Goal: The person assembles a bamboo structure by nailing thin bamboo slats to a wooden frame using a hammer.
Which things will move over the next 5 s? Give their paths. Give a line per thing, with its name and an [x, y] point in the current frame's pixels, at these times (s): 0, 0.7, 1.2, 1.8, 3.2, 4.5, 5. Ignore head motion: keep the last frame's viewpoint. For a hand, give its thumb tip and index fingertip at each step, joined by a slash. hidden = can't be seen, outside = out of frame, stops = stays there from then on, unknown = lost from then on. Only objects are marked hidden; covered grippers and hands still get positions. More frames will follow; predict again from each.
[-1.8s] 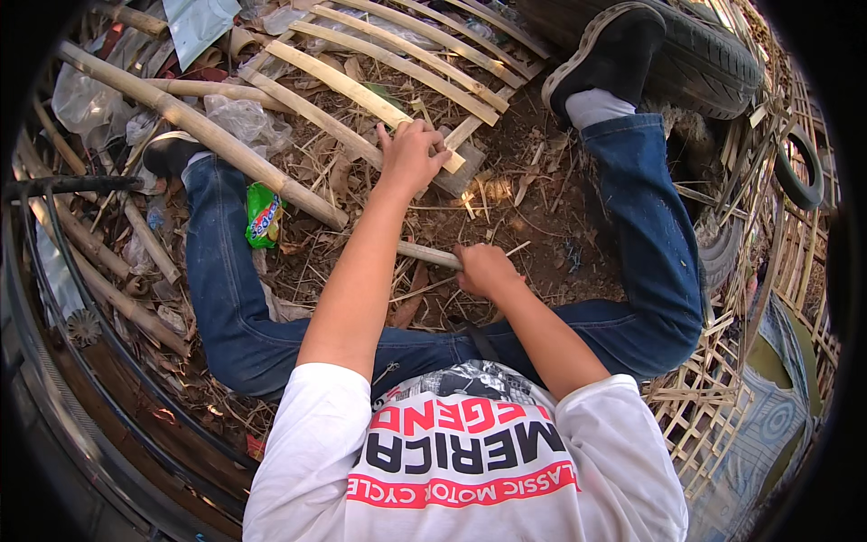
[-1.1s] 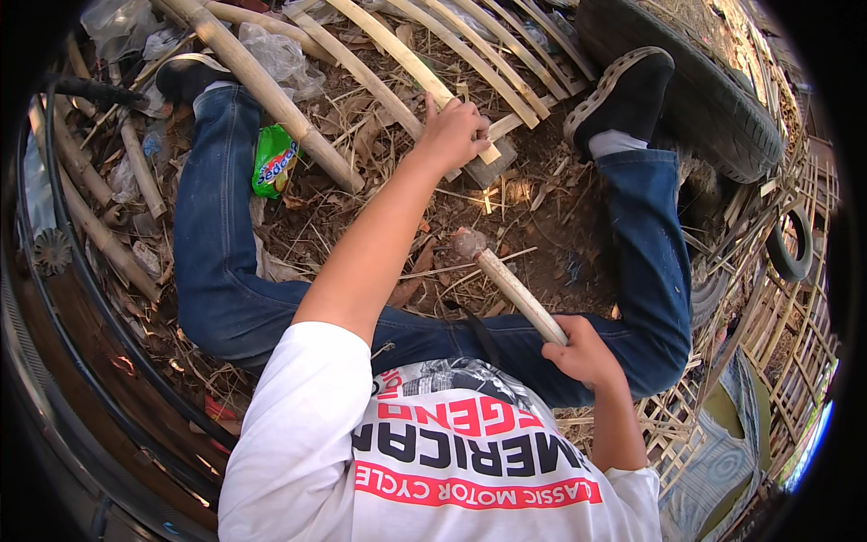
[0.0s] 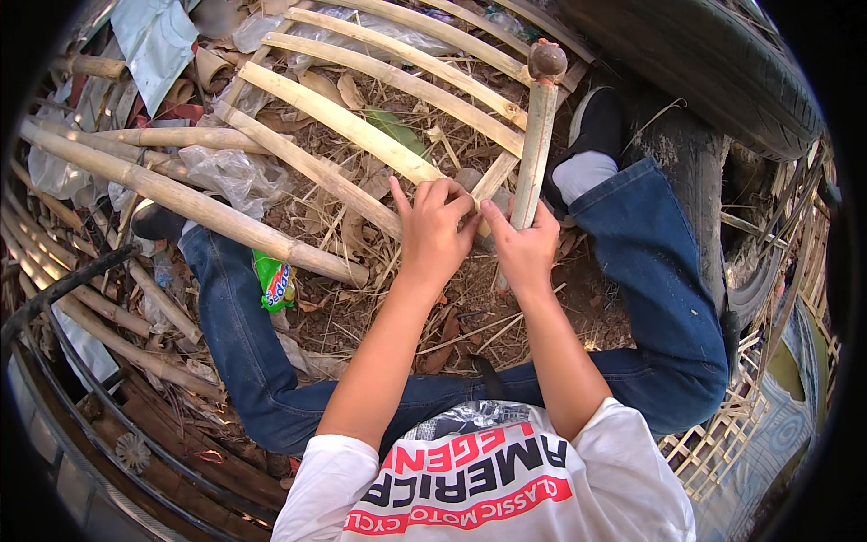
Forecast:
wooden-handled hammer: [534, 156] [530, 176] [510, 170] [514, 169] [521, 165] [551, 189] [540, 250]
small metal nail: hidden hidden hidden [345, 200] [477, 204] [477, 200] [478, 197]
left hand: [474, 216]/[468, 209] [474, 221]/[463, 219] [473, 212]/[463, 207] [358, 192]/[348, 196] [472, 211]/[469, 206] [480, 205]/[469, 200] [478, 200]/[468, 197]
right hand: [486, 203]/[497, 205] [474, 238]/[504, 218] [469, 238]/[499, 199] [470, 238]/[501, 201] [488, 200]/[502, 201] [532, 214]/[531, 236] [533, 296]/[537, 318]

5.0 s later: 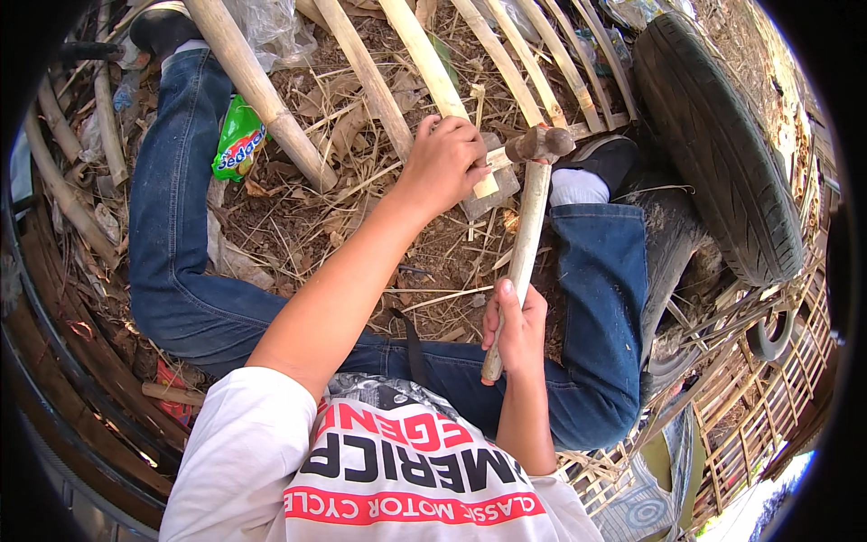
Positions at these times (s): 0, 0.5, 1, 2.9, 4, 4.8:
wooden-handled hammer: [528, 237] [519, 244] [518, 246] stops
right hand: [505, 275]/[494, 299] [502, 285]/[489, 313] [505, 285]/[490, 312] [515, 286]/[489, 316] stops

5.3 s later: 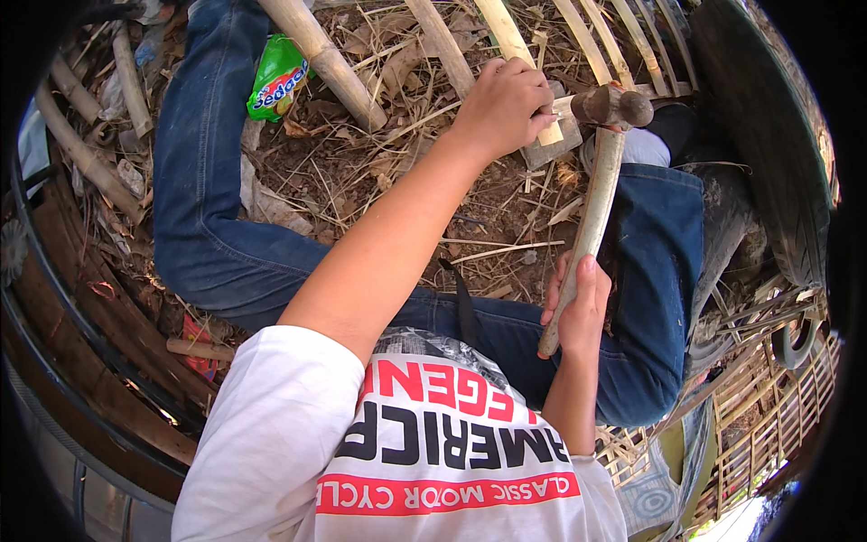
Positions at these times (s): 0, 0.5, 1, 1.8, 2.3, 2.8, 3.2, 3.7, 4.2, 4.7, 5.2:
right hand: [589, 246]/[553, 272] [585, 241]/[549, 270] [597, 247]/[557, 274] [591, 242]/[554, 271] [595, 249]/[556, 278] [590, 243]/[554, 274] [600, 251]/[561, 281] [609, 254]/[567, 278] [593, 244]/[556, 275] [602, 254]/[559, 283] [594, 246]/[556, 280]

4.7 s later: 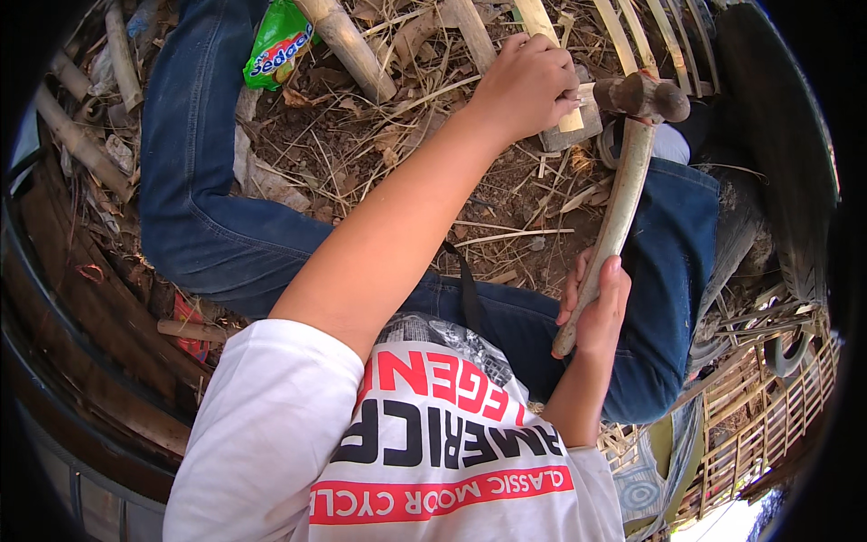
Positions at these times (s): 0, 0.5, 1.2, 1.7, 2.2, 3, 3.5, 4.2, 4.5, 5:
wooden-handled hammer: [625, 201] [609, 202] [605, 212] [595, 215] [596, 201] [604, 205] [599, 200] [600, 208] [611, 210] [599, 208]
right hand: [619, 248]/[572, 275] [611, 239]/[568, 271] [602, 251]/[565, 277] [585, 235]/[557, 254] [603, 225]/[565, 257] [612, 219]/[572, 250] [603, 217]/[565, 251] [606, 223]/[569, 254] [615, 229]/[572, 259] [615, 230]/[578, 260]

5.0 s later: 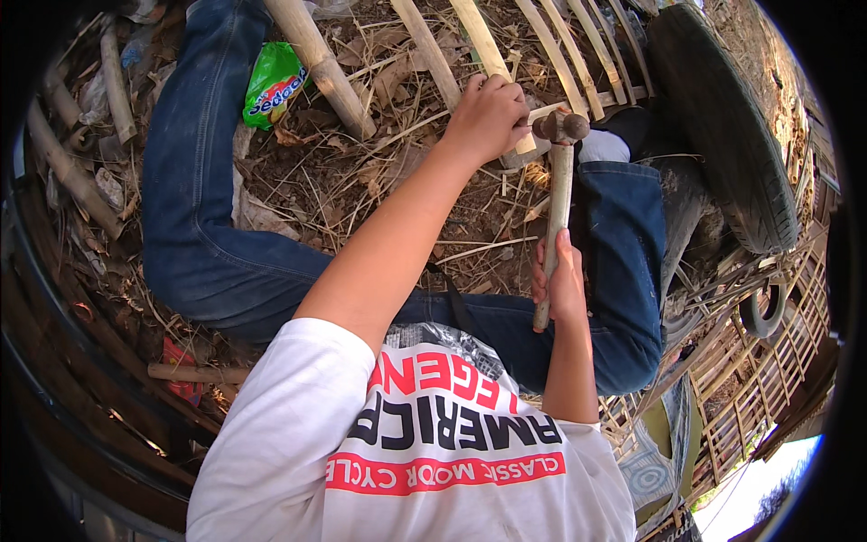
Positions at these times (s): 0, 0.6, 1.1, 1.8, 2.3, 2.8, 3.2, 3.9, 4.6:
wooden-handled hammer: [558, 210] [572, 209] [579, 208] [565, 207] [578, 203] [595, 205] [570, 205] [565, 207] [587, 203]
left hand: [526, 126]/[519, 117] [526, 125]/[519, 115] [526, 130]/[519, 119] [525, 126]/[522, 114] [524, 124]/[520, 116] [518, 163]/[532, 110] unknown
right hand: [575, 225]/[546, 257] [579, 218]/[547, 253] [593, 227]/[559, 259] [584, 214]/[554, 249] [585, 214]/[558, 252] [602, 219]/[571, 253] [580, 216]/[555, 252] [579, 223]/[552, 263] [588, 218]/[559, 253]

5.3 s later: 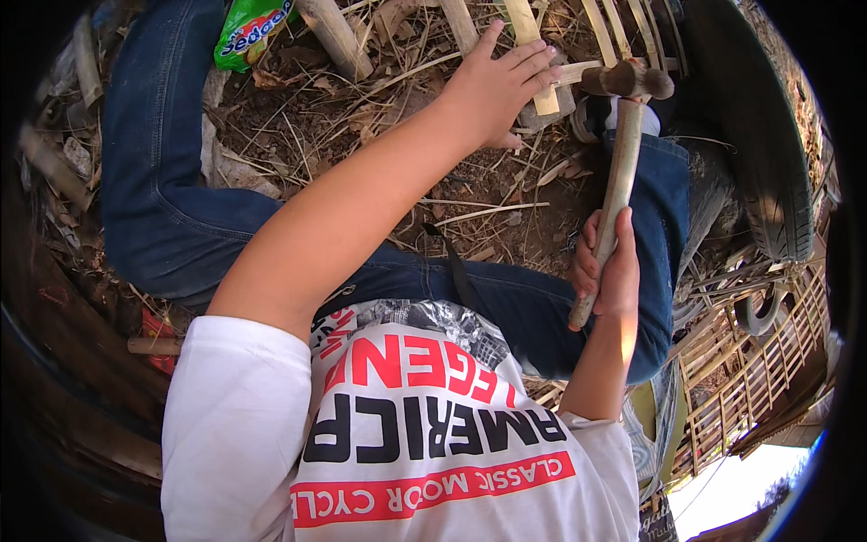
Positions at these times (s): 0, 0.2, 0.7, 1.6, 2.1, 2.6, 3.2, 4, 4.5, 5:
wooden-handled hammer: [620, 183] [592, 177] [589, 179] [660, 200] [589, 177] [589, 172] [594, 184] [619, 180] stops
left hand: [509, 137]/[554, 71] [510, 137]/[552, 68] [519, 145]/[551, 70] [519, 128]/[551, 50] [526, 133]/[549, 54] [509, 146]/[542, 81] unknown
right hand: [627, 201]/[588, 235] [613, 192]/[578, 228] [616, 200]/[580, 237] [663, 226]/[623, 250] [591, 195]/[566, 233] [581, 201]/[563, 214] [587, 207]/[578, 199] [608, 199]/[589, 204] [606, 198]/[589, 199] [601, 199]/[586, 197]

